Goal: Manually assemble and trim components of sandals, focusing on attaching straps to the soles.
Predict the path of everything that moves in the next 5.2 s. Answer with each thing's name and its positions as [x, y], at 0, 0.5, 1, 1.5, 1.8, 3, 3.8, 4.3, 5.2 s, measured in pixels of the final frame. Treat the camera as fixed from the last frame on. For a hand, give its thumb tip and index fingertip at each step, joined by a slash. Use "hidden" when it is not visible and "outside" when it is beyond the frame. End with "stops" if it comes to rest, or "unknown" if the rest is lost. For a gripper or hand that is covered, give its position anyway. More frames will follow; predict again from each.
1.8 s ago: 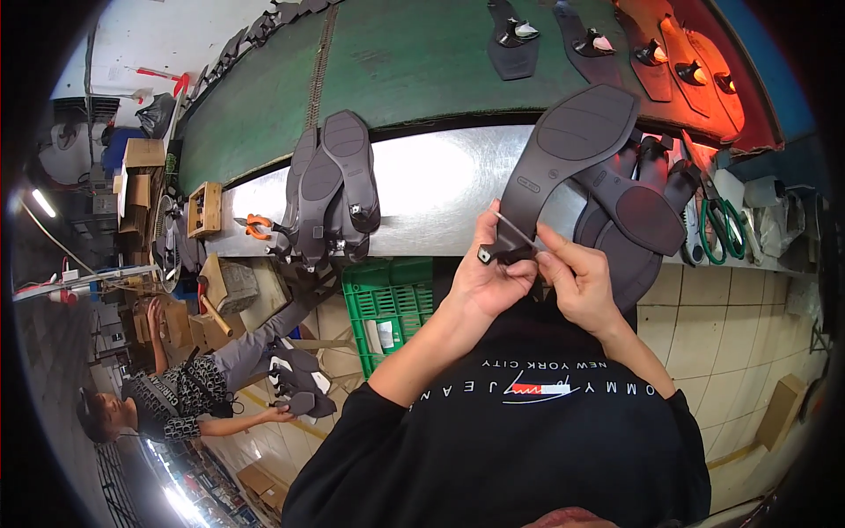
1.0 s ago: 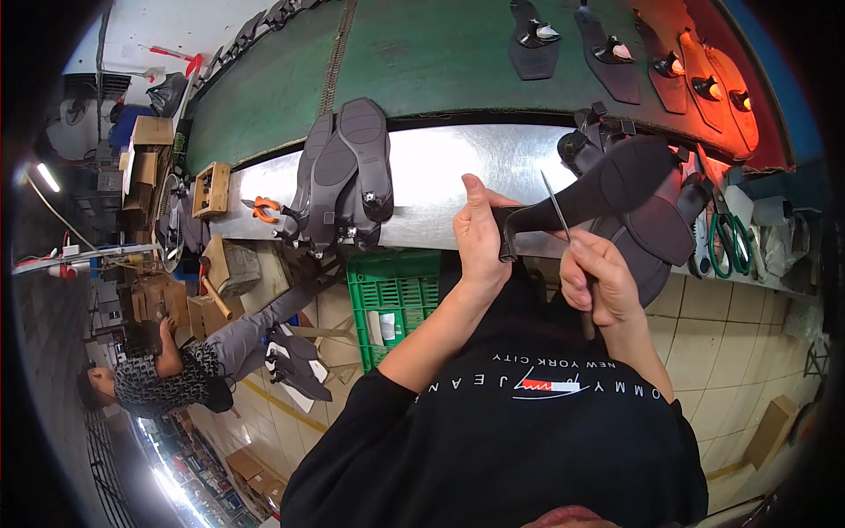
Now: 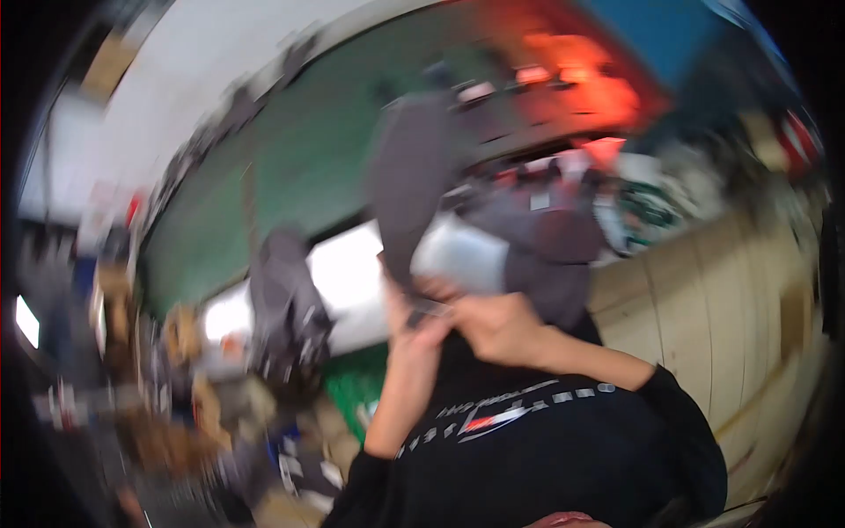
dark sandal sole with attached heel: [407, 191] [373, 182] [435, 241] [384, 252] [371, 265] [271, 299] stops
metal rod tool with wooden handle: [442, 312] [384, 307] [425, 306] [462, 305] [481, 304] [514, 195] [524, 200] [532, 191] [532, 191]
dark sandal sole: [385, 133] [385, 133] [385, 133] [385, 133] [385, 133] [385, 133] [376, 147] [453, 302] [485, 316]
black heel with white patch: [388, 121] [388, 121] [388, 121] [388, 121] [388, 121] [388, 121] [352, 133] [430, 265] [429, 318]
left hand: [377, 268]/[409, 286] [381, 270]/[394, 257] [417, 292]/[452, 274] [451, 292]/[438, 242] [459, 302]/[432, 249] [355, 174]/[325, 157] [360, 132]/[348, 130] [414, 277]/[403, 259] [426, 328]/[418, 296]
right hand: [457, 323]/[452, 321] [418, 338]/[408, 302] [485, 293]/[465, 283] [507, 292]/[497, 237] [488, 311]/[474, 266] [534, 204]/[523, 191] [551, 201]/[543, 186] [492, 209]/[446, 227] [495, 339]/[474, 297]

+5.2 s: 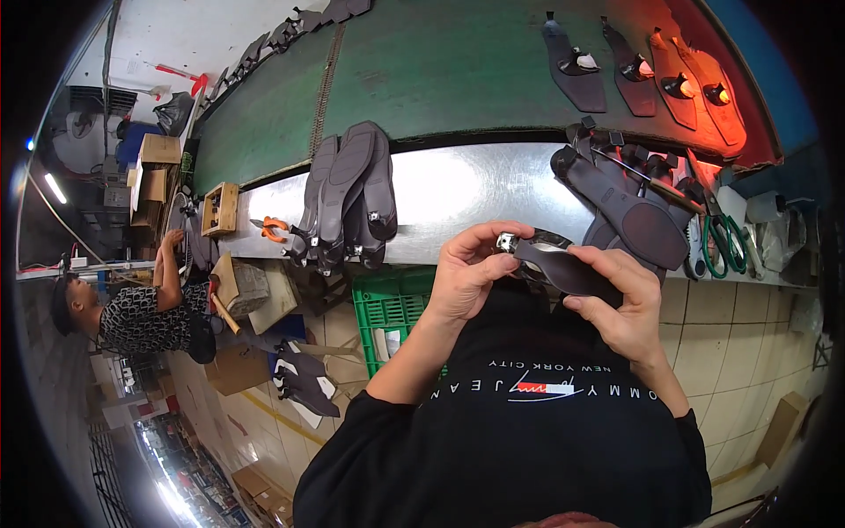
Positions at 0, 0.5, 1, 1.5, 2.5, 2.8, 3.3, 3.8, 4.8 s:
dark sandal sole: [574, 275] [574, 274] [576, 276] [570, 284] [557, 281] [561, 277] [558, 281] [562, 289] [550, 295]
black heel with white patch: [526, 253] [526, 254] [531, 249] [536, 258] [546, 267] [542, 264] [528, 268] [535, 267] [536, 279]
left hand: [512, 263]/[517, 228] [515, 266]/[520, 231] [520, 271]/[524, 238] [517, 281]/[525, 251] [508, 284]/[534, 255] [522, 269]/[538, 242] [499, 245]/[532, 248] [516, 249]/[534, 239] [528, 240]/[544, 255]
right hand: [576, 302]/[578, 251] [576, 301]/[577, 254] [579, 301]/[578, 255] [573, 303]/[573, 261] [564, 301]/[563, 260] [569, 291]/[565, 255] [559, 301]/[548, 283] [553, 314]/[557, 290] [558, 287]/[573, 284]

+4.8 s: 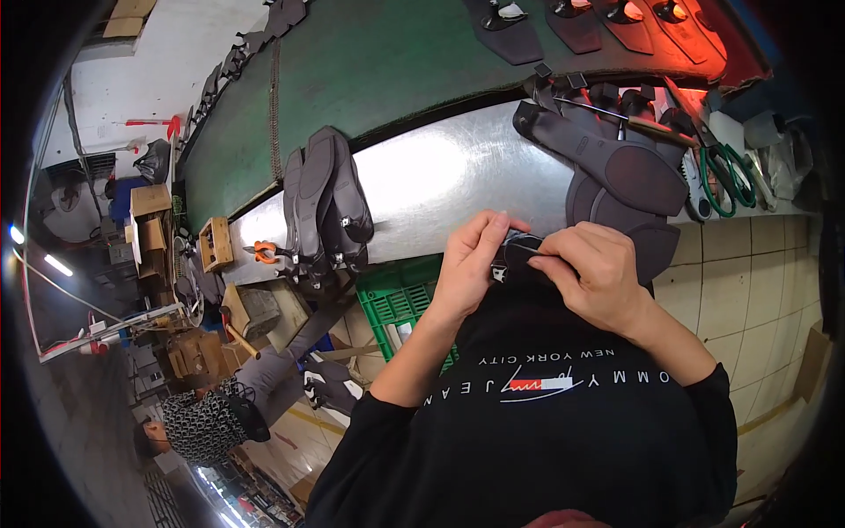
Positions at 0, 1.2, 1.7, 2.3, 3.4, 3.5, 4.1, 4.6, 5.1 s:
metal rod tool with wooden handle: [626, 119] [626, 119] [613, 124] [530, 233] [550, 221] [540, 248] [505, 288] [522, 237] [514, 263]
dark sandal sole: [535, 271] [498, 250] [477, 161] [524, 127] [554, 174] [549, 166] [543, 134] [463, 132] [453, 132]
black heel with white patch: [512, 257] [456, 254] [444, 239] [484, 220] [476, 228] [468, 227] [474, 224] [484, 237] [468, 221]
left hand: [500, 214]/[523, 226] [485, 245]/[471, 240] [429, 214]/[445, 206] [466, 176]/[491, 178] [420, 187]/[485, 208] [406, 191]/[478, 207] [412, 175]/[474, 196] [408, 182]/[497, 193] [406, 162]/[480, 178]
right hand: [541, 260]/[556, 254] [536, 246]/[546, 232] [622, 130]/[623, 120] [540, 240]/[528, 181] [555, 232]/[552, 261] [549, 248]/[536, 251] [526, 284]/[522, 280] [534, 244]/[538, 244] [520, 283]/[524, 279]

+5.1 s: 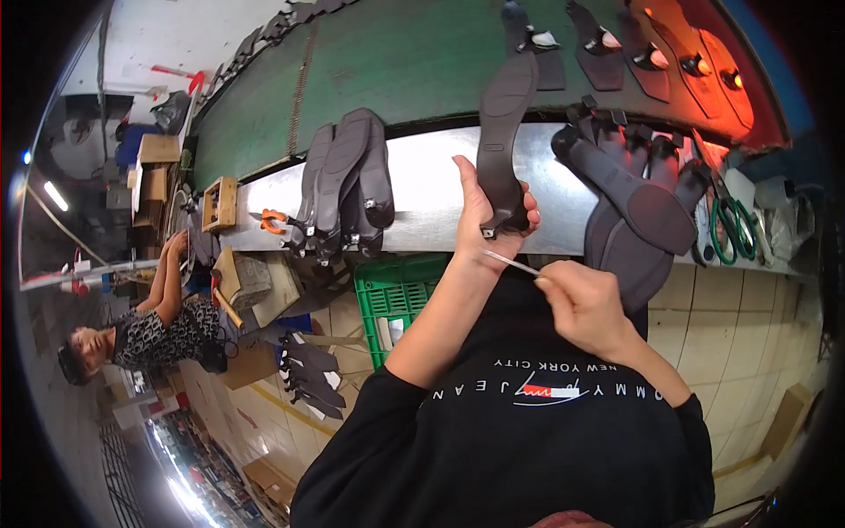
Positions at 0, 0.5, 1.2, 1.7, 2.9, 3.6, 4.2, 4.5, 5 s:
metal rod tool with wooden handle: [536, 272] [586, 223] [649, 152] [636, 163] [649, 185] stops
dark sandal sole: [500, 139] [543, 160] [325, 178] stops
black heel with white patch: [499, 224] [527, 231] [340, 225] stops
dark sandal sole: [541, 55] [541, 55] [541, 55] [541, 55] [606, 253] [580, 259] stops
black heel with white patch: [539, 41] [539, 41] [539, 41] [539, 41] [539, 229] [542, 250] stops
left hand: [451, 156]/[516, 187] [504, 177]/[533, 206] [296, 185]/[276, 182] [521, 44]/[491, 29] [529, 231]/[528, 207] [532, 257]/[536, 225] stops
right hand: [539, 292]/[543, 289] [524, 246]/[519, 207] [653, 174]/[641, 146] [647, 181]/[641, 159] [592, 255]/[617, 227] [583, 283]/[582, 242] [581, 280]/[580, 239] stops

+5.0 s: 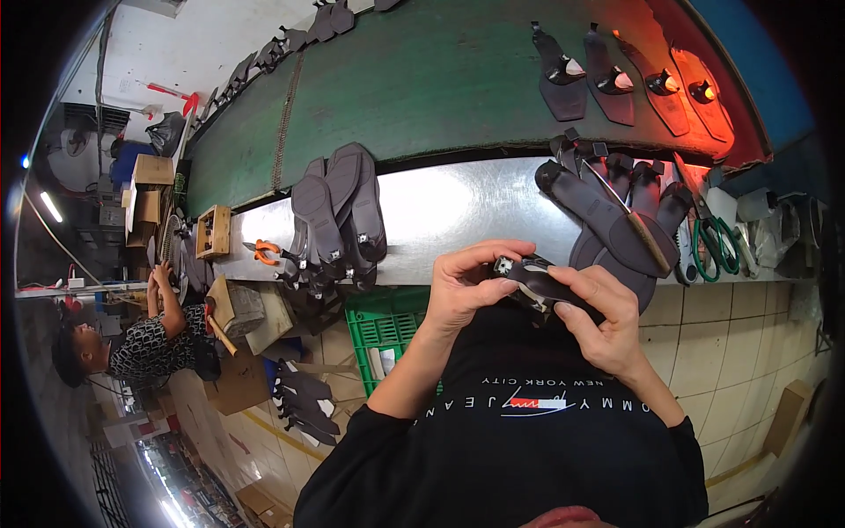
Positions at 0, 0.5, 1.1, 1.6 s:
dark sandal sole: [557, 290] [551, 291] [543, 296] [540, 300]
left hand: [511, 289]/[518, 259] [506, 282]/[514, 251] [504, 289]/[510, 256] [494, 300]/[504, 269]
right hand: [564, 308]/[557, 270] [558, 316]/[531, 271] [553, 322]/[533, 272] [553, 318]/[546, 271]

